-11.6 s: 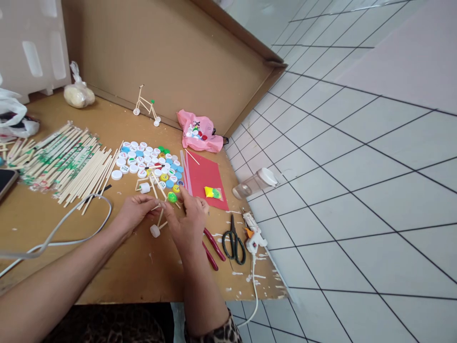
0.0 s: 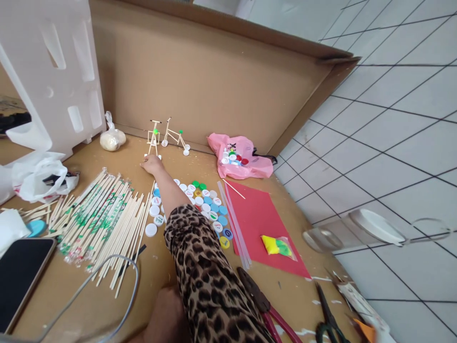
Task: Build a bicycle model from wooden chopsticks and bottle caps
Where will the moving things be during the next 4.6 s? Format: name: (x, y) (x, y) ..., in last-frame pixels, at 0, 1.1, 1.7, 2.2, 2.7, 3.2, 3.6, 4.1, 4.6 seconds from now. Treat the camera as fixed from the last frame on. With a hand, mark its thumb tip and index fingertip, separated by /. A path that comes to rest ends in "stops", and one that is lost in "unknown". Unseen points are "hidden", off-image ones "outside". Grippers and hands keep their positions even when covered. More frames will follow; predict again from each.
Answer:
small bunch of wooden chopsticks: hidden hidden hidden hidden hidden hidden hidden (118, 230) (109, 247)
right hand: (140, 165)/(139, 161) (166, 170)/(164, 175) (231, 270)/(224, 273) (228, 265)/(219, 260) (231, 269)/(222, 265) (228, 271)/(219, 270) (224, 272)/(215, 270) stops

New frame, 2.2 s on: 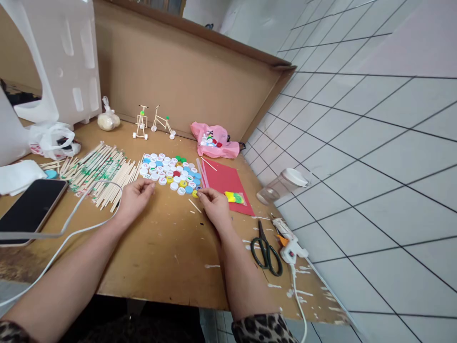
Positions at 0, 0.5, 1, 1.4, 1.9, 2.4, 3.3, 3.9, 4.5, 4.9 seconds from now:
small bunch of wooden chopsticks: hidden hidden hidden hidden (122, 175) (116, 185) (115, 186) (129, 184) (125, 183) (172, 177)
left hand: (154, 184)/(155, 187) (119, 179)/(122, 180) (114, 193)/(119, 193) (117, 194)/(117, 191) (115, 193)/(115, 194) (120, 177)/(117, 180) (119, 183)/(120, 186) (127, 196)/(130, 193) (126, 189)/(121, 193) (165, 198)/(162, 202)
right hand: (199, 192)/(194, 193) (201, 196)/(196, 197) (199, 197)/(193, 199) (196, 198)/(191, 200) (196, 199)/(191, 200) (195, 198)/(191, 201) (196, 199)/(191, 200) (195, 200)/(190, 201) (195, 200)/(189, 201) (184, 200)/(180, 201)

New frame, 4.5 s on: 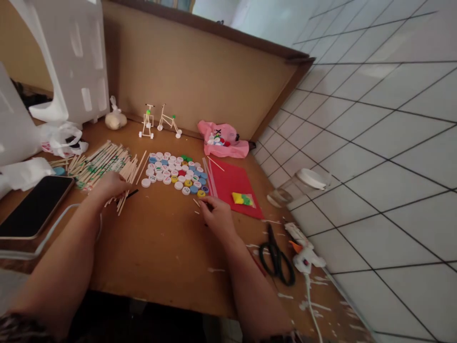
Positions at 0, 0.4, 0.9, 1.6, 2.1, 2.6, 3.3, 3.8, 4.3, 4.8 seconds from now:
small bunch of wooden chopsticks: (129, 182) (176, 177) (192, 186) (184, 191) (184, 191) (186, 196) stops
left hand: (130, 188)/(124, 192) (168, 197)/(165, 202) (175, 207)/(174, 212) (173, 211)/(174, 217) (175, 214)/(169, 220) (185, 220)/(176, 225) (184, 219)/(180, 223) (182, 218)/(179, 221) (182, 218)/(179, 223) (178, 217)/(173, 225)
right hand: (200, 201)/(194, 202) (187, 200)/(183, 202) (180, 198)/(176, 202) (175, 203)/(173, 206) (174, 204)/(174, 207) (176, 201)/(178, 206) (174, 203)/(176, 206) (171, 204)/(173, 207) (172, 205)/(176, 209) (176, 203)/(177, 204)

